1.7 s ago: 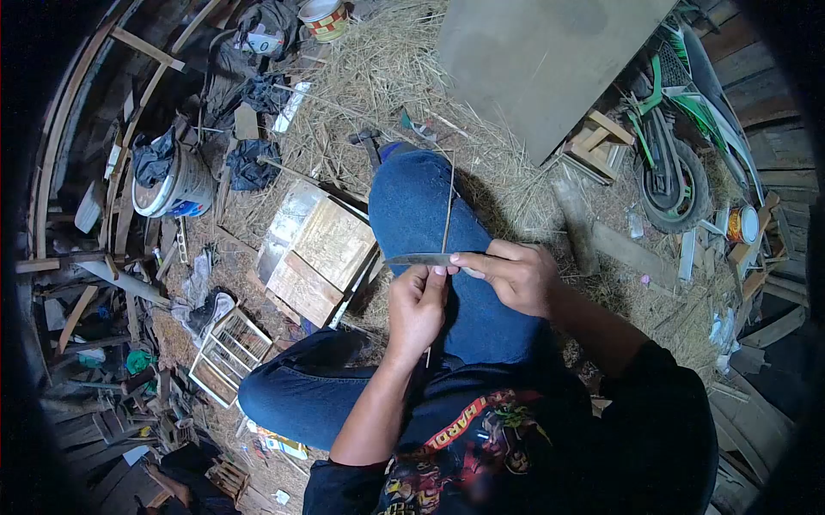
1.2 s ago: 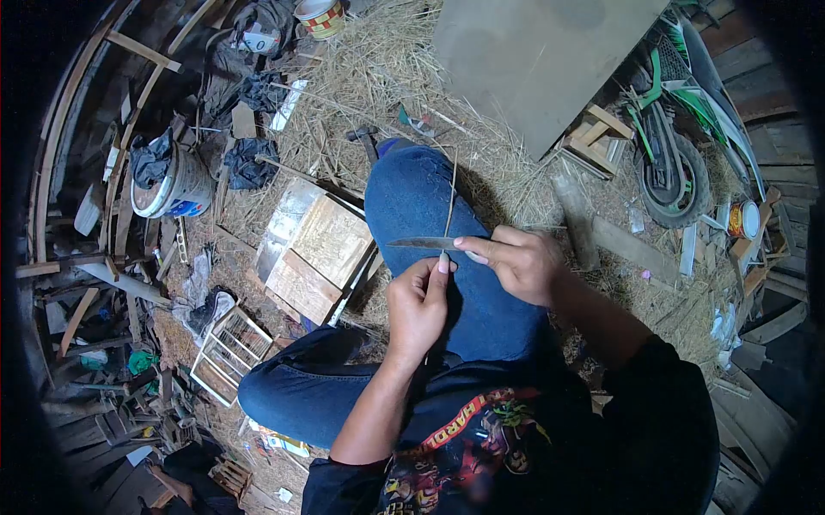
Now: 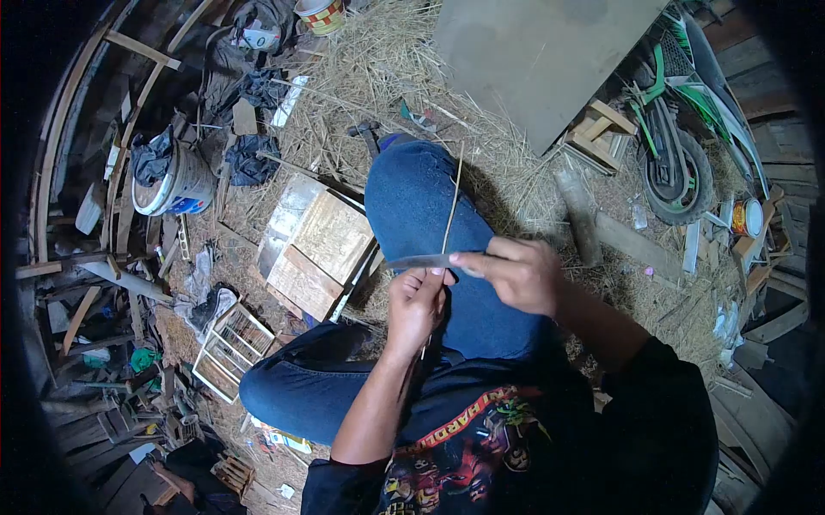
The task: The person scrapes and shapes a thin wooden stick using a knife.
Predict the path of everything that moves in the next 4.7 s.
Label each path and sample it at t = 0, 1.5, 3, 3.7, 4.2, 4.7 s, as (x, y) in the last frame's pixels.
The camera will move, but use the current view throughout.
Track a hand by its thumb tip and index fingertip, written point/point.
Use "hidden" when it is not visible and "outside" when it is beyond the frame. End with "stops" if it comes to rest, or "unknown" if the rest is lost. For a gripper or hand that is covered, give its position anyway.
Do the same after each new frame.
black-handled knife: (441, 260) (455, 246) (452, 246) (461, 233) (424, 214) (412, 207)
thin wooden stick: (443, 248) (448, 255) (453, 259) (451, 268) (420, 223) (414, 213)
left hand: (437, 261)/(449, 283) (450, 266)/(460, 281) (455, 267)/(459, 279) (456, 283)/(455, 300) (421, 232)/(424, 255) (414, 217)/(421, 239)
right hand: (480, 269)/(460, 261) (495, 258)/(471, 246) (489, 263)/(469, 244) (492, 253)/(476, 233) (460, 231)/(438, 213) (459, 218)/(429, 203)

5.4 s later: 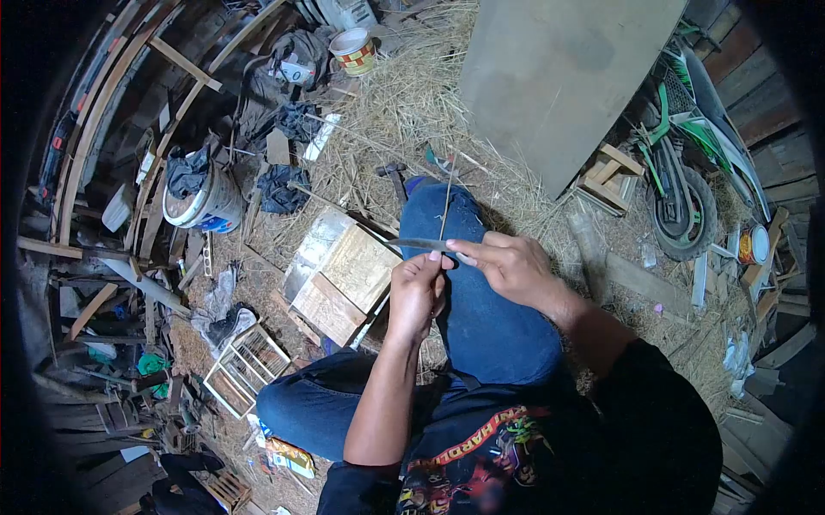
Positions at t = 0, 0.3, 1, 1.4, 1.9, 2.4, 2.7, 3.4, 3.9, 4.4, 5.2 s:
black-handled knife: (438, 245) (439, 246) (445, 238) (461, 229) (454, 259) (463, 233) (451, 257) (482, 214) (456, 257) (462, 247) (459, 250)
thin wooden stick: (440, 247) (439, 248) (438, 259) (440, 261) (452, 254) (449, 259) (455, 257) stops
left hand: (435, 251)/(449, 267) (435, 253)/(448, 270) (435, 275)/(446, 292) (435, 281)/(450, 297) (442, 267)/(455, 286) (446, 269)/(460, 287) (454, 265)/(463, 283) (459, 267)/(465, 285) (458, 266)/(465, 284) (455, 263)/(463, 282) (453, 259)/(464, 278)
right hand: (479, 257)/(457, 241) (476, 259)/(454, 247) (490, 252)/(461, 238) (492, 246)/(476, 229) (488, 273)/(467, 257) (495, 249)/(475, 232) (485, 273)/(465, 256) (513, 231)/(494, 215) (493, 270)/(471, 255) stops

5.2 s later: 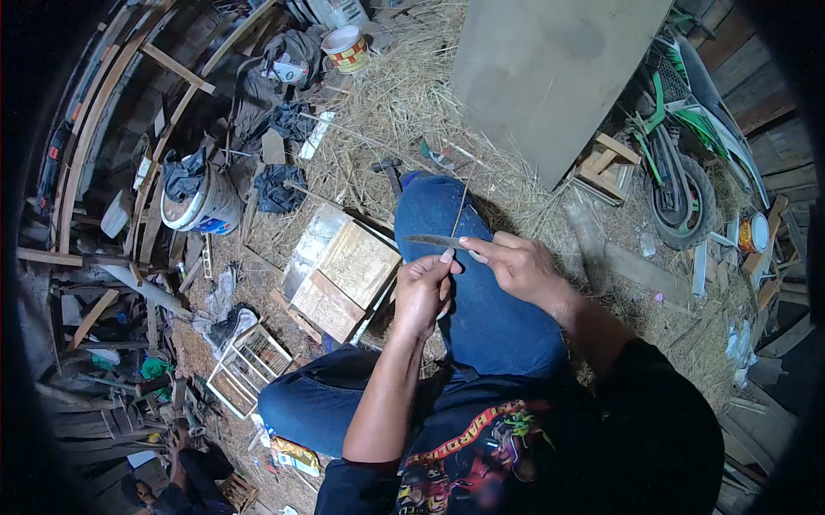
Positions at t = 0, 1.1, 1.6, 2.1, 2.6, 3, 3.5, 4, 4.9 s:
black-handled knife: (452, 242) (450, 248) (463, 235) (451, 258) (462, 244) (459, 251) (505, 224) (464, 258) (464, 263)
thin wooden stick: (450, 252) (447, 263) (448, 288) (448, 268) (444, 303) (435, 324) (446, 312) (456, 294) (444, 326)
left hand: (447, 251)/(458, 270) (444, 270)/(455, 288) (434, 319)/(447, 334) (437, 283)/(448, 297) (426, 339)/(439, 352) (414, 366)/(428, 382) (428, 353)/(444, 368) (440, 330)/(447, 345) (422, 371)/(423, 385)
right hand: (486, 256)/(465, 243) (482, 263)/(463, 248) (495, 254)/(473, 236) (487, 270)/(466, 256) (493, 263)/(474, 247) (493, 268)/(472, 252) (518, 240)/(511, 216) (497, 273)/(479, 257) (495, 276)/(476, 263)

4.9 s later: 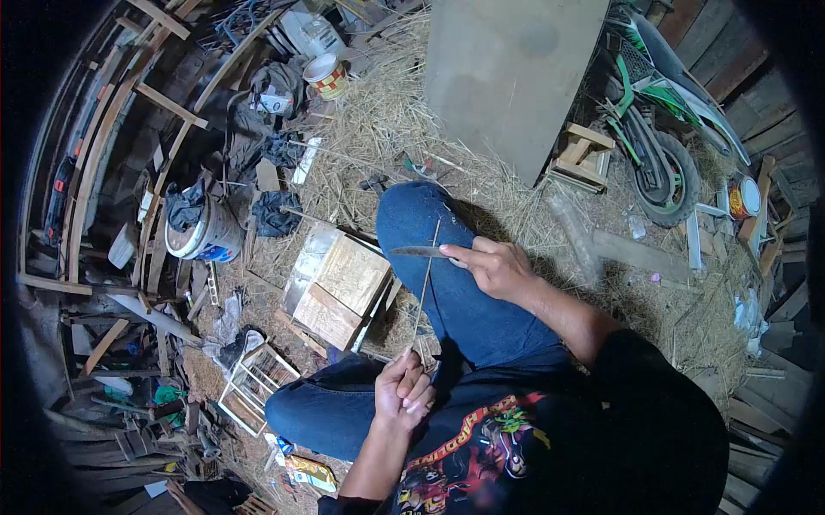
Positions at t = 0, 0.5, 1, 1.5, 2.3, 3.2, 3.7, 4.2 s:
black-handled knife: (434, 251) (469, 216) (411, 170) (270, 168) (202, 271) (215, 273) stops
thin wooden stick: (420, 309) (417, 332) (382, 313) (290, 285) (223, 282) (216, 285) (220, 288) (225, 289)
left hand: (404, 354)/(405, 365) (394, 391)/(402, 413) (382, 354)/(405, 362) (295, 292)/(300, 272) (212, 279)/(226, 275) (209, 281)/(220, 284) (211, 277)/(223, 281) (216, 281)/(227, 282)
right hand: (466, 260)/(446, 250) (474, 230)/(466, 211) (386, 205)/(390, 216) (257, 204)/(269, 217) (208, 266)/(215, 250) (222, 263)/(225, 248) stops

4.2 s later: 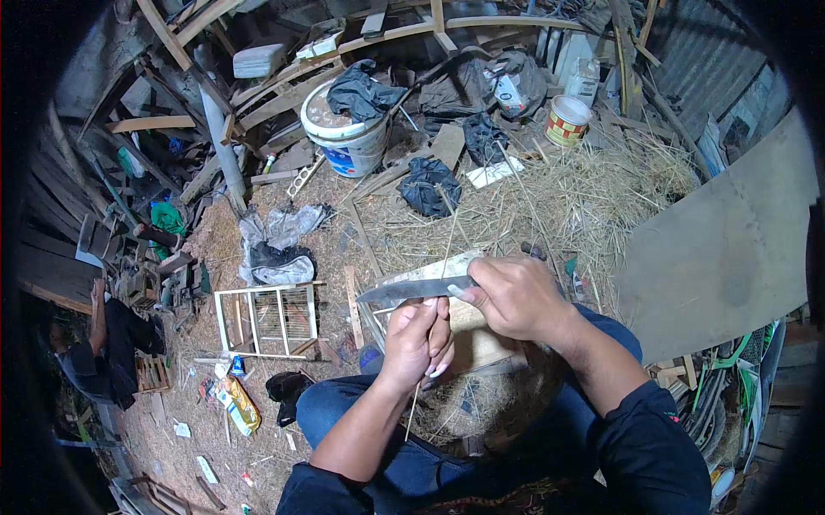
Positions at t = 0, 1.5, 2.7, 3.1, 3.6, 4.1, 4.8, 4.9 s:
black-handled knife: (438, 287) (436, 274) (444, 269) (440, 274) (440, 277) (484, 216) (530, 199) (527, 199)
thin wooden stick: (434, 317) (431, 315) (427, 321) (422, 321) (423, 325) (431, 329) (458, 311) (457, 310)
left hand: (428, 292)/(444, 311) (431, 288)/(439, 264) (432, 292)/(441, 271) (429, 288)/(445, 281) (431, 294)/(441, 274) (446, 301)/(455, 279) (458, 310)/(467, 298) (458, 309)/(468, 297)
right hand: (463, 292)/(484, 283) (460, 280)/(472, 272) (468, 275)/(477, 267) (467, 277)/(478, 273) (463, 277)/(478, 273) (477, 241)/(479, 249) (502, 215)/(513, 231) (500, 216)/(507, 229)

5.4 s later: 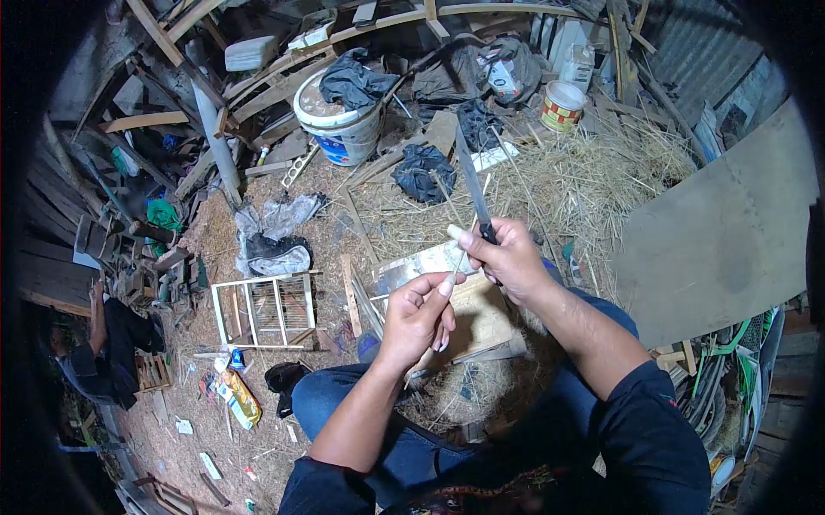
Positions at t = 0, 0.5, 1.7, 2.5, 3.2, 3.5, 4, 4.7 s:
black-handled knife: (480, 206) (513, 171) (421, 253) (483, 181) (427, 259) (423, 266) (427, 258) (425, 265)
thin wooden stick: (449, 288) (449, 279) (415, 257) (450, 268) (427, 251) stops
left hand: (447, 281)/(463, 280) (446, 283)/(459, 272) (412, 268)/(423, 248) (440, 280)/(456, 261) (414, 276)/(432, 250) stops
right hand: (458, 235)/(468, 248) (482, 209)/(486, 205) (471, 260)/(441, 248) (471, 211)/(473, 217) (456, 264)/(457, 252) (454, 261)/(458, 253) (453, 263)/(459, 252) (448, 267)/(463, 264)

